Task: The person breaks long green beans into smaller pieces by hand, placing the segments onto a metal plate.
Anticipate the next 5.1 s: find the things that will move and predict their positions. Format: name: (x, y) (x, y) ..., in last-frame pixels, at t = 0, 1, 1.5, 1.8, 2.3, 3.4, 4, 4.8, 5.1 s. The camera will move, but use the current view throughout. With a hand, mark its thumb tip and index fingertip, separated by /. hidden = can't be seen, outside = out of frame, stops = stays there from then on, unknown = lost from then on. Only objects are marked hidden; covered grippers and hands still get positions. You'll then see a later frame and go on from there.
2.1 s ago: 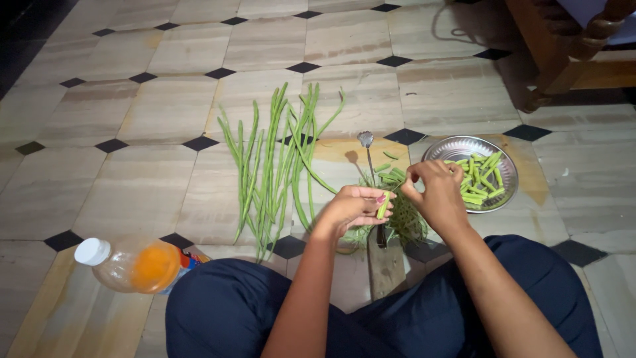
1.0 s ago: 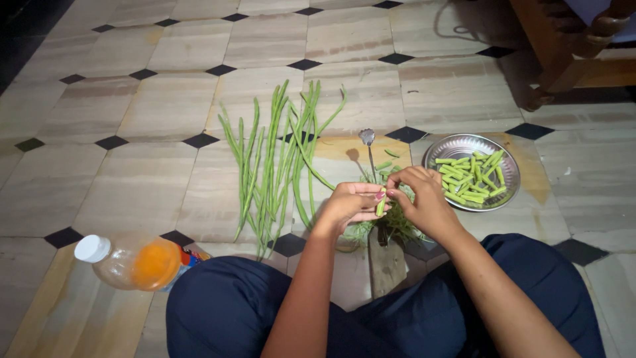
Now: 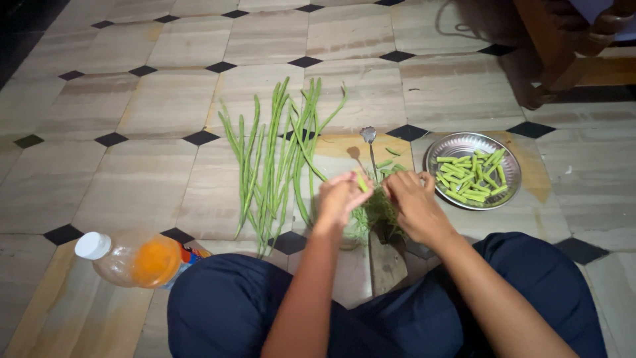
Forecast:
short pale green bean piece: (362, 183) (364, 185) (364, 179) (374, 183) (375, 186) (391, 166) (385, 176) (389, 188) (392, 189)
left hand: (355, 178)/(359, 173) (357, 181)/(362, 174) (356, 174)/(357, 168) (364, 178)/(367, 173) (365, 180)/(364, 175) (388, 164)/(385, 155) (384, 172)/(389, 168) (391, 180)/(396, 181) (396, 180)/(400, 182)
right hand: (400, 202)/(391, 193) (395, 206)/(385, 197) (390, 191)/(388, 180) (382, 194)/(387, 185) (390, 193)/(387, 184) (402, 184)/(403, 176) (388, 175)/(394, 169) (402, 176)/(406, 170) (403, 181)/(409, 172)

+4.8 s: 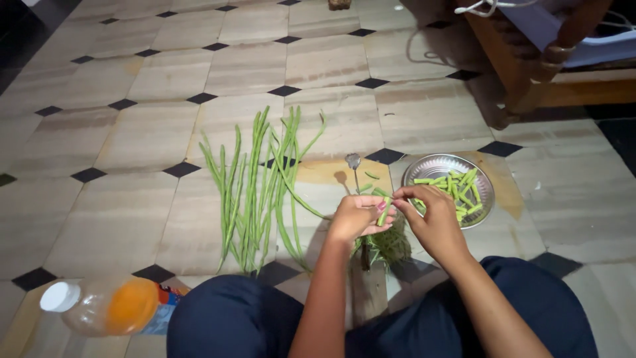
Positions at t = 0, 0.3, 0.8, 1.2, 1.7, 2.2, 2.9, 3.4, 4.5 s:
short pale green bean piece: (384, 213) (387, 215) (389, 221) (386, 226) (384, 228) (339, 195) (392, 219) (390, 224) (375, 206)
left hand: (384, 204)/(390, 205) (390, 204)/(394, 206) (391, 210)/(397, 209) (386, 216)/(391, 215) (385, 217)/(390, 215) (334, 191)/(339, 184) (388, 209)/(392, 204) (387, 218)/(394, 212) (371, 201)/(378, 191)
right hand: (397, 202)/(400, 195) (399, 207)/(404, 198) (401, 213)/(404, 204) (394, 217)/(393, 211) (389, 220)/(391, 212) (393, 225)/(398, 220) (400, 209)/(402, 200) (400, 215)/(402, 203) (405, 211)/(405, 204)

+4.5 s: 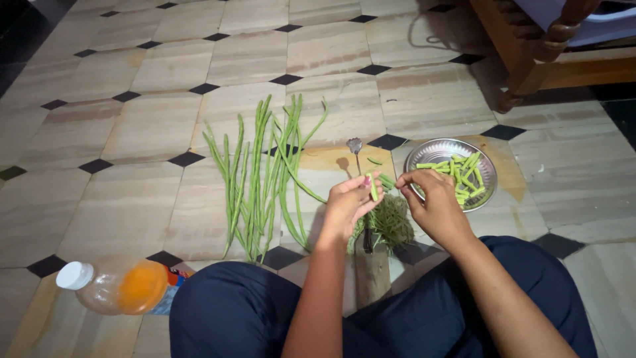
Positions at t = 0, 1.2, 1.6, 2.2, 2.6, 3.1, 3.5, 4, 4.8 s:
short pale green bean piece: (373, 188) (383, 208) (383, 208) (379, 200) (354, 185) (384, 199) (386, 201) (386, 203) (357, 181)
left hand: (369, 183)/(376, 174) (383, 200)/(390, 198) (380, 206)/(390, 200) (377, 189)/(382, 192) (347, 177)/(354, 172) (381, 189)/(387, 186) (386, 190)/(390, 189) (385, 194)/(390, 192) (350, 174)/(355, 168)
right hand: (402, 190)/(401, 183) (398, 199)/(392, 188) (397, 200)/(392, 193) (398, 202)/(389, 198) (407, 203)/(401, 201) (393, 193)/(399, 188) (395, 193)/(398, 184) (396, 194)/(398, 187) (395, 205)/(396, 197)

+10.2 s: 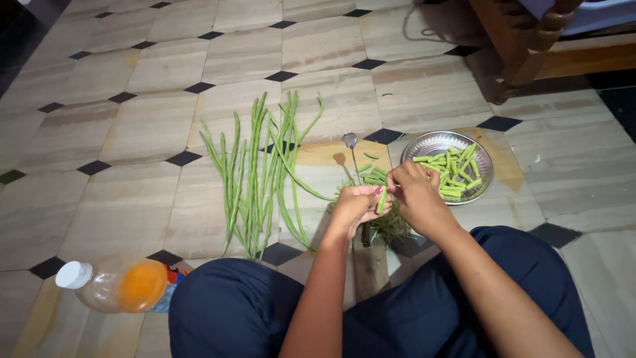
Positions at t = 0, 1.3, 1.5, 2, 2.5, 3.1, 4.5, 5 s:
short pale green bean piece: (382, 200) (378, 188) (383, 192) (384, 197) (386, 198) (355, 181) (386, 182) (415, 175)
left hand: (381, 193)/(388, 191) (373, 181)/(380, 175) (379, 183)/(386, 180) (382, 187)/(388, 185) (384, 188)/(391, 188) (348, 176)/(355, 171) (364, 180)/(358, 181) (348, 179)/(348, 169)
right hand: (396, 194)/(390, 184) (389, 187)/(391, 178) (389, 183)/(391, 176) (391, 186)/(394, 179) (395, 188)/(391, 179) (394, 203)/(386, 193) (395, 191)/(388, 187) (418, 174)/(419, 170)

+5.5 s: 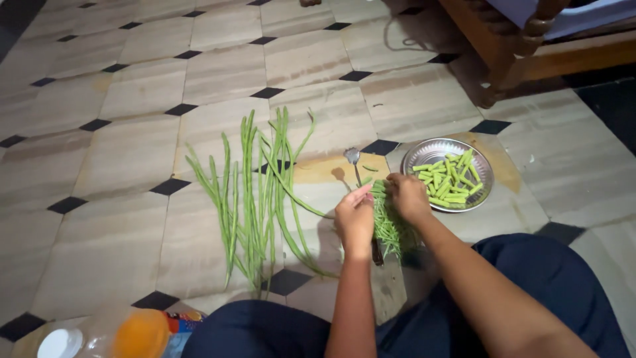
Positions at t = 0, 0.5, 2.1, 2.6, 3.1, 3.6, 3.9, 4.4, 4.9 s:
short green bean piece: hidden hidden (450, 185) (423, 218) (405, 227) (403, 219) (402, 227) stops
left hand: (369, 196)/(367, 187) (362, 194)/(353, 184) outside (298, 193)/(296, 174) (397, 215)/(400, 213) (404, 219)/(410, 210) (400, 213)/(409, 202) (408, 214)/(412, 207) (395, 214)/(400, 204)
right hand: (390, 188)/(390, 180) (393, 190)/(387, 177) (457, 199)/(457, 183) (430, 226)/(413, 208) (415, 230)/(408, 210) (425, 214)/(424, 206) (424, 222)/(421, 208) (424, 220)/(428, 213) (422, 227)/(422, 224)

